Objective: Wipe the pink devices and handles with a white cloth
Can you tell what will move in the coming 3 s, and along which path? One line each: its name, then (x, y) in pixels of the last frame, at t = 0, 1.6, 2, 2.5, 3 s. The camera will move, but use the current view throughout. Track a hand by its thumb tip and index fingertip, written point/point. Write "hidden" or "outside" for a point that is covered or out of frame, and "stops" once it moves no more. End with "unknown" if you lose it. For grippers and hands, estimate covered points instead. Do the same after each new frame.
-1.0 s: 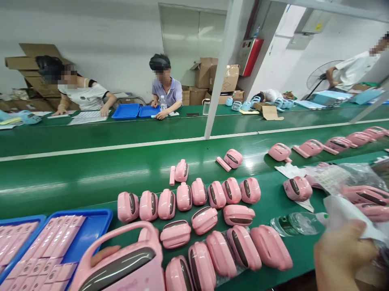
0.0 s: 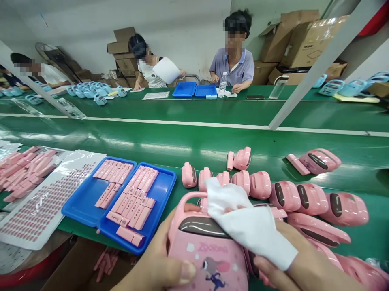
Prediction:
white cloth: (249, 224) (224, 217) (242, 203) (224, 216) (248, 213)
pink cartoon-printed device: (207, 247) (178, 230) (185, 227) (191, 229) (196, 231)
left hand: (203, 273)/(200, 198) (181, 257)/(182, 195) (183, 250)/(187, 184) unknown
right hand: (218, 227)/(208, 213) (204, 225)/(203, 202) (202, 221)/(200, 191) (203, 207)/(188, 189) (231, 237)/(212, 203)

